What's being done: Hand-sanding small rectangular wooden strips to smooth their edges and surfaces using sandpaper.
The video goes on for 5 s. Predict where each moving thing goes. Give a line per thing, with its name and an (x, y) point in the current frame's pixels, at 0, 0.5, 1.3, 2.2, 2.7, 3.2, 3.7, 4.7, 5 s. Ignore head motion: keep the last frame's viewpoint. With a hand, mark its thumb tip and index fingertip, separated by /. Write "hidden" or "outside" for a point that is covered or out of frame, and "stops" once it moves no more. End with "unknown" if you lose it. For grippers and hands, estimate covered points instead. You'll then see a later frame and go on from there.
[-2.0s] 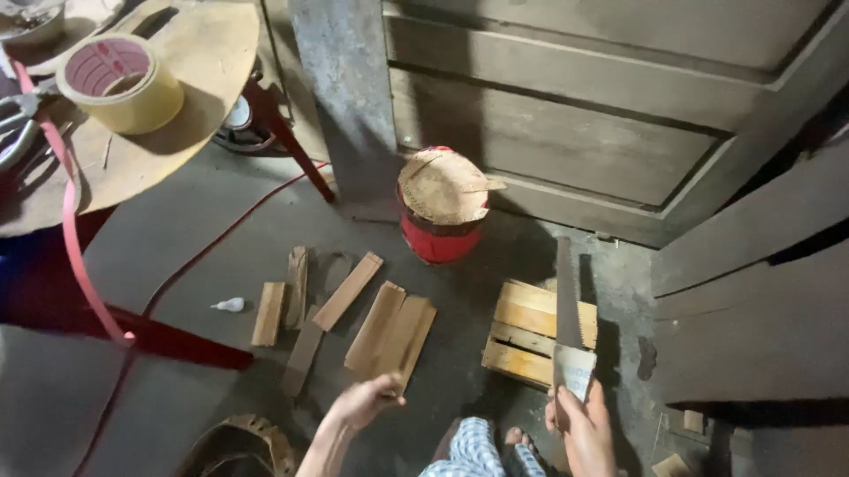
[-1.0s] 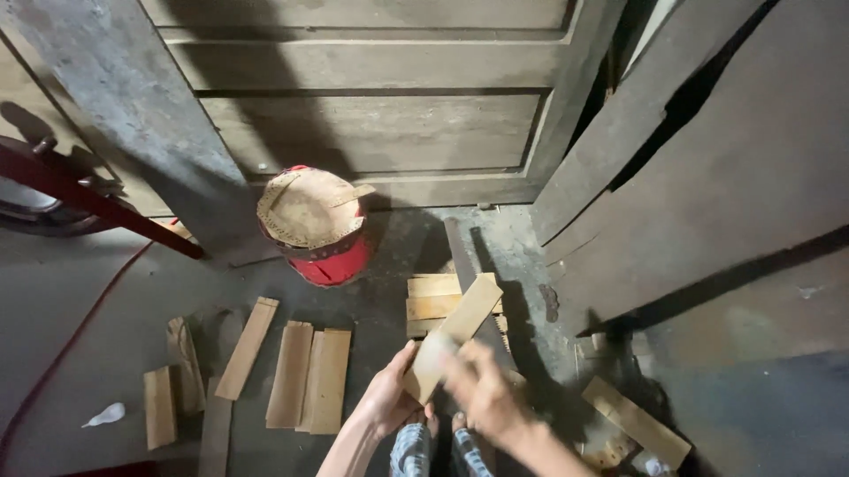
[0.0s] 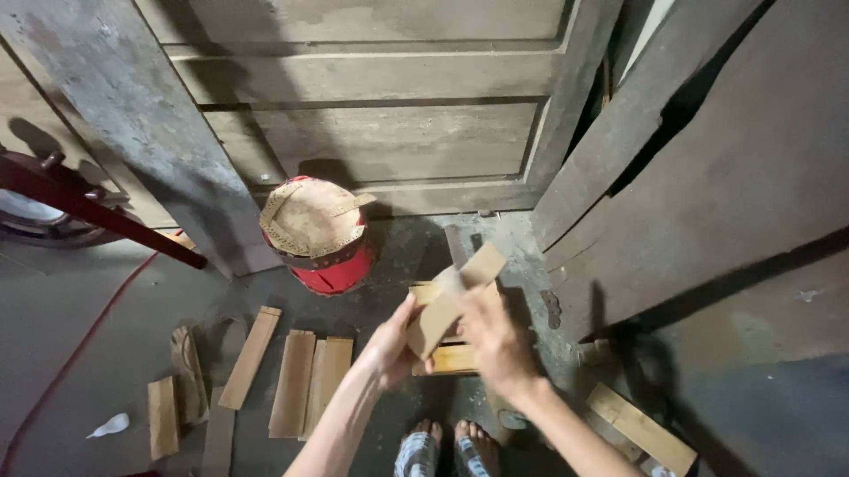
small piece of sandpaper: (452, 285) (479, 257) (527, 257) (461, 290) (449, 287) (484, 224) (494, 213) (473, 292) (482, 288)
pale wooden strip: (455, 299) (459, 285) (473, 292) (467, 286) (474, 281) (488, 205) (494, 188) (457, 326) (452, 330)
left hand: (413, 294)/(440, 310) (413, 277)/(447, 291) (413, 271)/(464, 296) (406, 269)/(436, 297) (409, 266)/(454, 303) (474, 229)/(479, 234) (480, 214)/(479, 208) (400, 309)/(450, 327) (399, 311)/(448, 330)
right hand: (466, 310)/(446, 288) (498, 287)/(487, 264) (543, 292)/(532, 269) (493, 305)/(470, 307) (480, 315)/(465, 288) (388, 433)/(347, 367) outside (489, 321)/(477, 314) (493, 312)/(477, 325)

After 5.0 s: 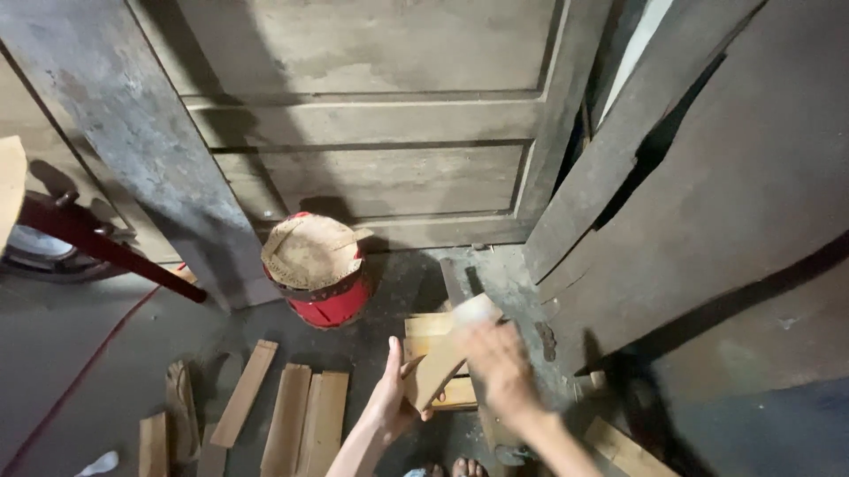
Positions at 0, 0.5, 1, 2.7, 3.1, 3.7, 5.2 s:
small piece of sandpaper: (474, 313) (507, 295) (542, 307) (489, 301) (522, 304) (418, 372) (425, 359)
left hand: (396, 336)/(444, 356) (394, 340)/(438, 358) (413, 361)/(437, 360) (419, 373)/(437, 359) (418, 375)/(435, 364) (377, 343)/(427, 366) (381, 347)/(425, 368)
right hand: (484, 336)/(470, 349) (509, 343)/(491, 312) (548, 340)/(539, 309) (501, 340)/(485, 311) (520, 350)/(504, 310) (443, 404)/(425, 392) (456, 381)/(430, 368)

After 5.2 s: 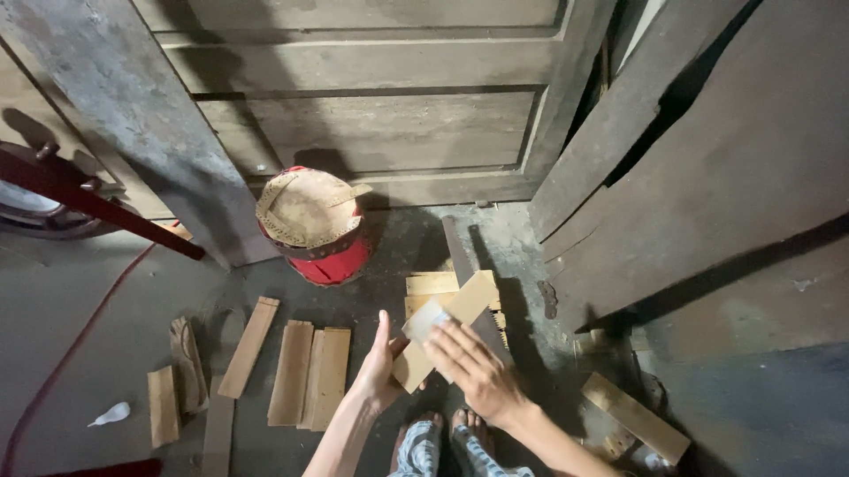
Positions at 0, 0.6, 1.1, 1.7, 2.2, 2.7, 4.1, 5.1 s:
small piece of sandpaper: (427, 325) (405, 346) (479, 283) (478, 278) (420, 333) (482, 272) (427, 320) (422, 339)
right hand: (458, 346)/(432, 333) (430, 372)/(410, 356) (491, 328)/(467, 305) (476, 323)/(461, 295) (447, 354)/(429, 341) (481, 321)/(463, 292) (463, 356)/(434, 329) (454, 372)/(424, 360)

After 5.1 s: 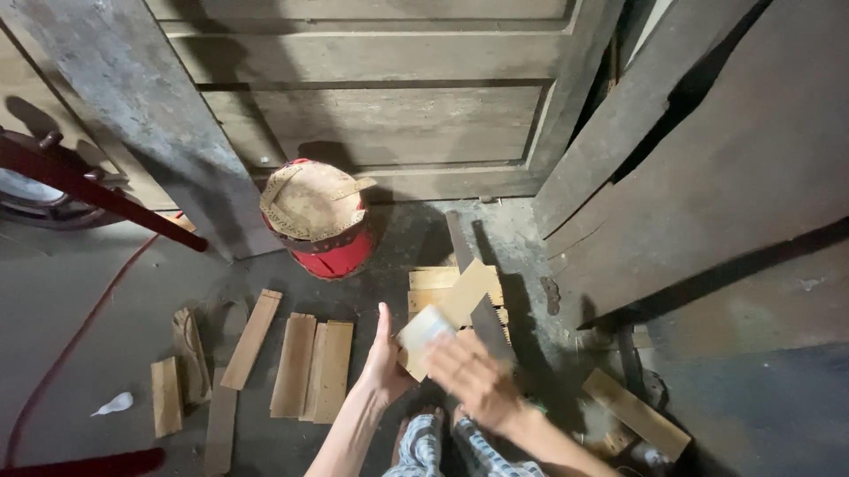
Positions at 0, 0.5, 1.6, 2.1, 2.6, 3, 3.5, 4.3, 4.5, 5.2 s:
small piece of sandpaper: (426, 331) (421, 336) (493, 279) (449, 314) (484, 279) (436, 319) (459, 299) (423, 334) (417, 342) (458, 296)
pale wooden strip: (450, 315) (450, 310) (443, 331) (444, 330) (439, 331) (451, 323) (442, 326) (448, 317) (446, 313) (444, 326)
right hand: (457, 364)/(427, 352) (442, 369)/(419, 356) (486, 326)/(472, 306) (469, 346)/(450, 327) (492, 329)/(472, 306) (459, 346)/(439, 332) (458, 344)/(442, 328) (448, 367)/(427, 359) (444, 371)/(423, 362) (468, 343)/(442, 325)

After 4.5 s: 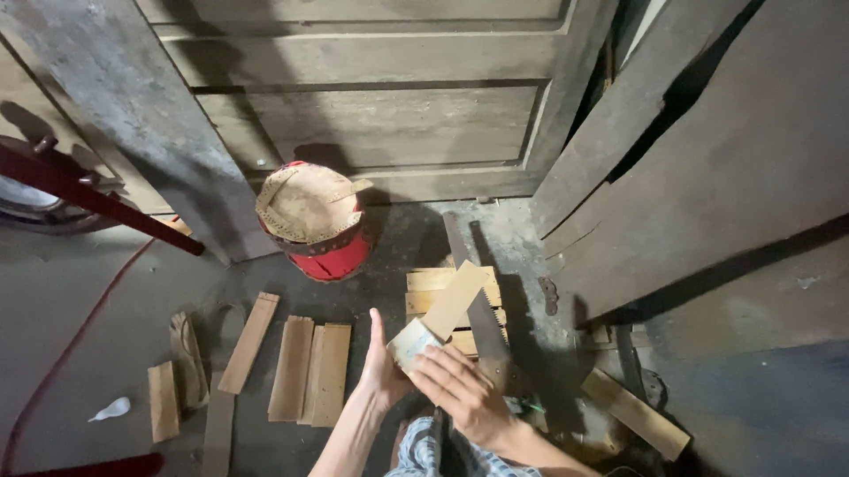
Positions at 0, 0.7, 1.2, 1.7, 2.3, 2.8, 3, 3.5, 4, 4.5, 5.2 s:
small piece of sandpaper: (414, 346) (455, 299) (436, 313) (487, 288) (478, 292) (459, 308) (493, 284) (425, 339) (425, 327) (458, 296) (471, 298)
pale wooden strip: (443, 317) (441, 330) (446, 335) (444, 338) (443, 334) (442, 334) (444, 337) (450, 325) (448, 317) (447, 330) (445, 338)
left hand: (370, 310)/(434, 327) (370, 311)/(434, 324) (392, 313)/(434, 332) (389, 312)/(437, 333) (390, 313)/(438, 334) (392, 311)/(439, 334) (393, 312)/(439, 337) (382, 310)/(430, 335) (372, 310)/(436, 325) (373, 312)/(438, 324) (378, 314)/(437, 335)
right hand: (441, 374)/(420, 366) (465, 346)/(439, 329) (464, 344)/(439, 329) (500, 332)/(476, 312) (490, 335)/(469, 317) (484, 345)/(462, 330) (496, 331)/(478, 313) (448, 366)/(434, 353) (451, 364)/(432, 351) (476, 344)/(444, 327) (486, 343)/(466, 326)

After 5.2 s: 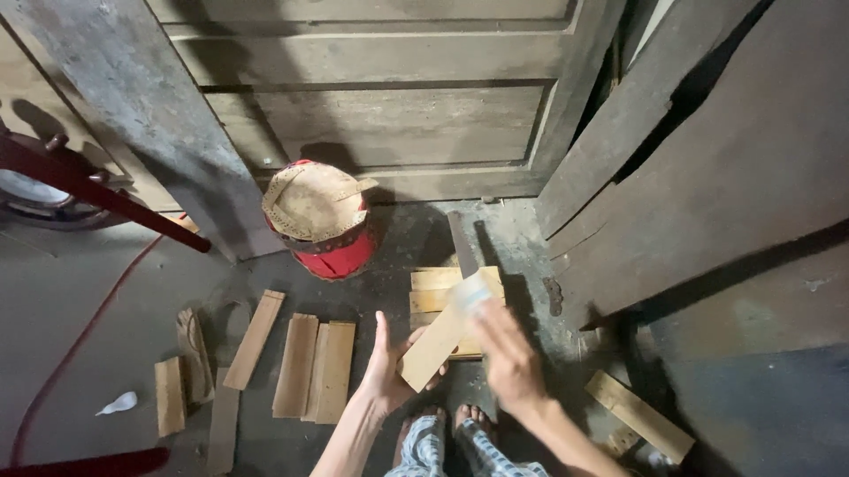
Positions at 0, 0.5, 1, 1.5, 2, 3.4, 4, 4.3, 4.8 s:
small piece of sandpaper: (471, 294) (439, 319) (452, 293) (482, 321) (445, 358) (453, 368) (463, 368) (460, 358) (495, 340)
pale wooden strip: (444, 334) (447, 332) (448, 333) (385, 376) (289, 361) (305, 368) stops
pinkish-brown wooden strip: (255, 339) (255, 339) (255, 339) (255, 339) (255, 339) (255, 339) (250, 333) (306, 338) (414, 323)
left hand: (378, 310)/(437, 331) (379, 311)/(433, 338) (386, 312)/(436, 336) (370, 385)/(380, 386) (308, 396)/(303, 388) (285, 358)/(257, 335) (256, 363)/(233, 343) (306, 387)/(284, 364) (419, 382)/(404, 345)
right hand: (485, 340)/(465, 322) (467, 351)/(450, 338) (474, 337)/(455, 316) (510, 351)/(489, 327) (479, 379)/(454, 362) (488, 387)/(470, 379) (493, 393)/(480, 376) (489, 378)/(476, 368) (523, 366)/(512, 346)

